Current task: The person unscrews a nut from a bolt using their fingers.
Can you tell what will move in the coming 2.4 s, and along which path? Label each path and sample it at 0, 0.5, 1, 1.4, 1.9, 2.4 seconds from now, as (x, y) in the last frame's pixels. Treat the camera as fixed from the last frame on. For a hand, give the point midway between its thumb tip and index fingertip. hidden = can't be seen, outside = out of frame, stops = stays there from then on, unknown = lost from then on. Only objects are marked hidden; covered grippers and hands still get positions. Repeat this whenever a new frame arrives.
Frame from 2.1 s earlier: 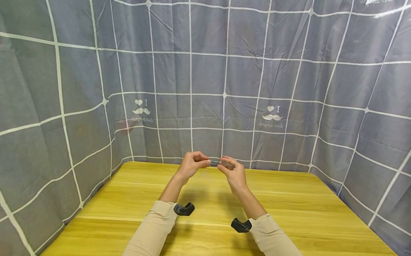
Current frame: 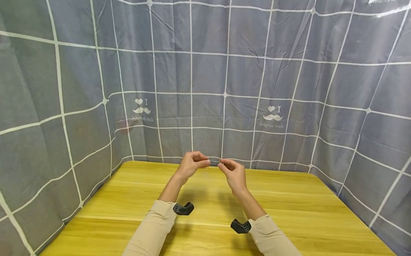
metal bolt: (213, 164) (214, 163) (209, 170) (199, 178) (195, 184) (195, 185)
small metal nut: (220, 164) (222, 163) (225, 167) (239, 174) (253, 184) (257, 187)
left hand: (207, 162) (208, 162) (203, 171) (192, 179) (189, 185) (188, 186)
right hand: (217, 163) (218, 163) (223, 167) (237, 174) (251, 184) (255, 187)

